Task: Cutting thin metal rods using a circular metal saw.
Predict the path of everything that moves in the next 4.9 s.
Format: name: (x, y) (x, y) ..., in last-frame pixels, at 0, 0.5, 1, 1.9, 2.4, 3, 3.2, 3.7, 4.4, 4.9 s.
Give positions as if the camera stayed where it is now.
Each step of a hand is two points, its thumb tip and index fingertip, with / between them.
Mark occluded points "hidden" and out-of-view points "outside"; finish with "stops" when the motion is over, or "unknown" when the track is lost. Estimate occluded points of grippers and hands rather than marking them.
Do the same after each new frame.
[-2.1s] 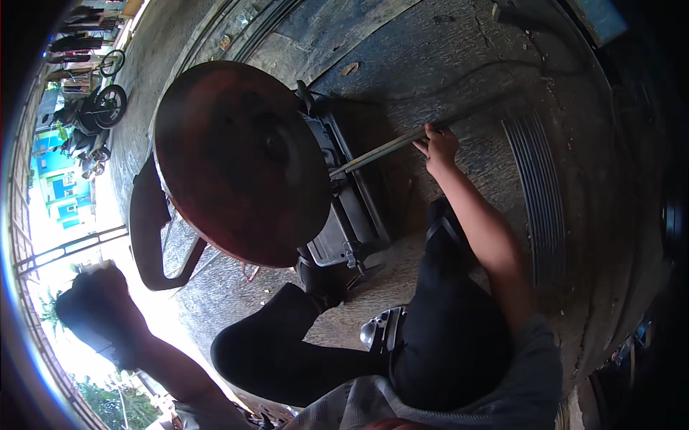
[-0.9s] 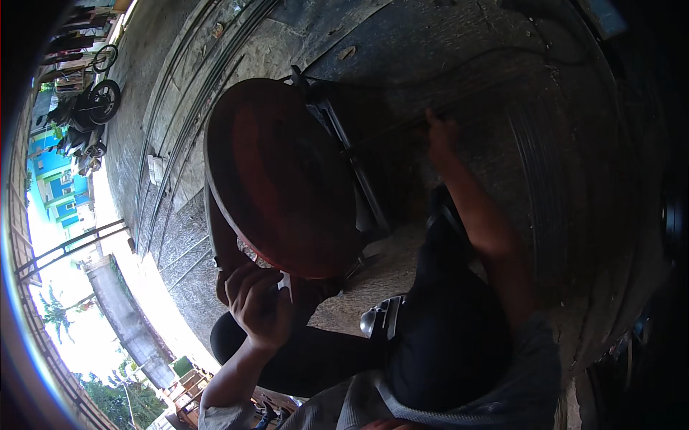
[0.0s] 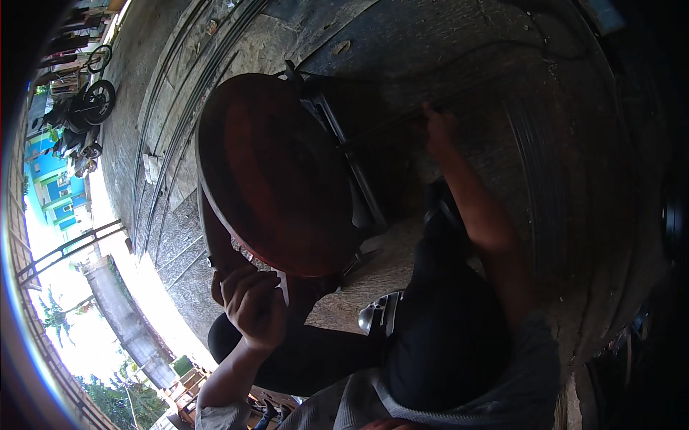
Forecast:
red circular chop saw: (277, 178) (288, 175) (284, 176) (283, 175) (282, 176) (278, 179) (270, 183) (261, 202) (256, 195) (249, 194)
short metal rod: (412, 116) (428, 112) (428, 112) (426, 111) (421, 112) (459, 141) (466, 190) (431, 204) stops
long thin metal rods: (361, 138) (367, 133) (364, 136) (362, 136) (359, 138) (232, 248) stops
left hand: (275, 291)/(272, 282) (270, 292)/(269, 282) (269, 294)/(268, 283) (271, 293)/(269, 285) (273, 294)/(271, 285) (277, 293)/(274, 283) (277, 288)/(273, 281) (279, 283)/(276, 277) (288, 272)/(284, 265) (288, 279)/(281, 268)
right hand: (424, 103)/(425, 105) (420, 104)/(424, 106) (421, 104)/(420, 105) (422, 103)/(421, 107) (424, 103)/(425, 104) (468, 128)/(467, 127) (474, 187)/(478, 181) (485, 280)/(486, 275) (413, 257)/(415, 245) (378, 236)/(381, 237)

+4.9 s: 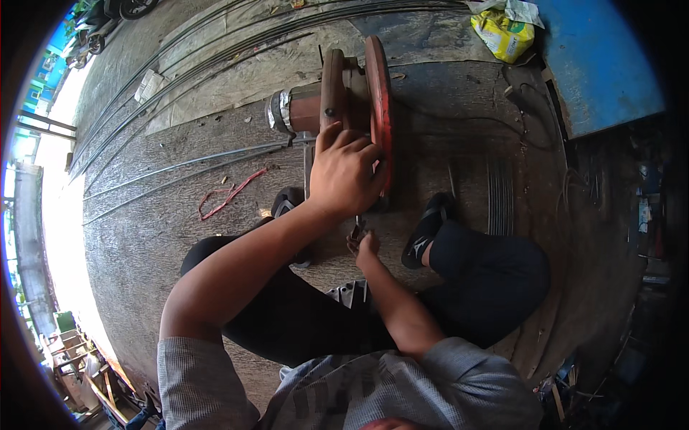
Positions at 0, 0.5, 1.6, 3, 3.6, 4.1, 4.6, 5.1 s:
metal vise crank handle: (356, 235) (361, 229) (364, 228) (361, 229) (360, 225) stops
right hand: (366, 225)/(363, 230) (357, 230)/(355, 229) (360, 229)/(356, 232) (356, 237)/(373, 224) (368, 238)/(387, 229) (345, 236)/(353, 220) (357, 247)/(366, 221) (337, 256)/(342, 238)

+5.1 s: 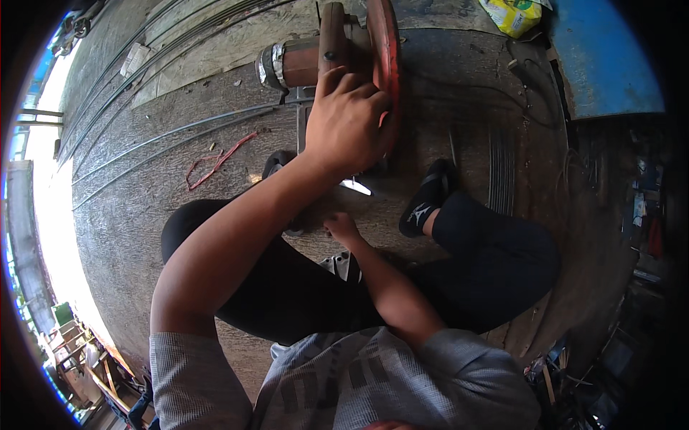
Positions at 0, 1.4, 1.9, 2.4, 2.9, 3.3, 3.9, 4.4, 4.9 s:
red circular chop saw: (353, 61) (353, 60) (353, 63) (351, 60) (354, 61) (355, 61) (352, 54) (352, 81) (352, 81)
metal vise crank handle: (356, 187) (358, 185) (351, 183) (351, 183) (354, 187) (356, 184) (351, 185) (348, 185) (343, 192)
left hand: (389, 116)/(384, 102) (385, 115)/(380, 101) (385, 116)/(380, 102) (383, 116)/(379, 100) (385, 115)/(381, 100) (385, 115)/(381, 100) (378, 87)/(375, 74) (338, 184)/(318, 180) (348, 192)/(330, 187)
right hand: (328, 223)/(332, 204) (362, 211)/(386, 182) (339, 215)/(350, 196) (338, 217)/(347, 184) (340, 190)/(356, 190) (354, 184)/(356, 184) (362, 185)/(350, 181) (370, 179)/(362, 183) (369, 178)/(361, 186)

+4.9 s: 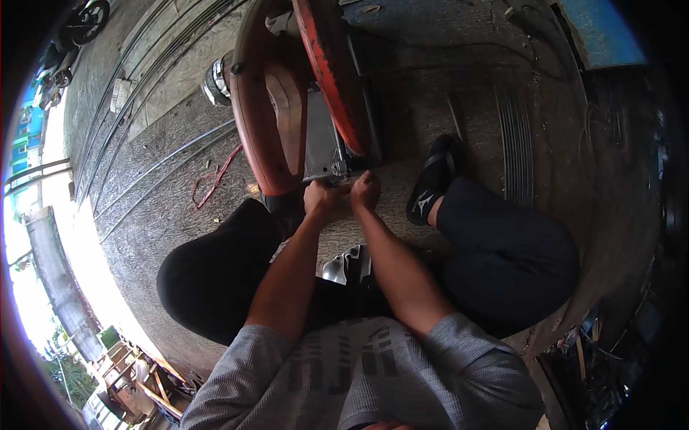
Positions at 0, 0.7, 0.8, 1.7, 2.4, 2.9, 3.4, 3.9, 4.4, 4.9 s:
red circular chop saw: (304, 81) (304, 81) (304, 81) (304, 81) (298, 54) outside (246, 5) (269, 26) (292, 50) (304, 64)
left hand: (347, 188)/(329, 185) (349, 186)/(330, 191) (348, 187)/(330, 191) (348, 185)/(331, 183) (259, 75)/(261, 80) outside outside (231, 9)/(235, 17) (251, 82)/(255, 78) (263, 106)/(266, 95)
right hand: (369, 168)/(363, 177) (371, 176)/(362, 182) (366, 173)/(360, 180) (371, 176)/(368, 181) (309, 83)/(333, 32) outside outside (291, 25)/outside (312, 82)/(328, 30) (317, 102)/(333, 57)

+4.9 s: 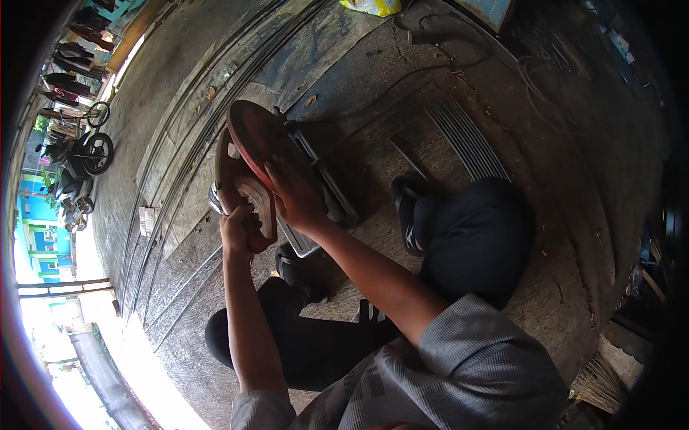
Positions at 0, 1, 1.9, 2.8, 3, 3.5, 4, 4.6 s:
left hand: (247, 206)/(248, 199) (254, 213)/(256, 207) stops
right hand: (276, 193)/(270, 162) (250, 175)/(243, 139) (251, 175)/(243, 143) stops

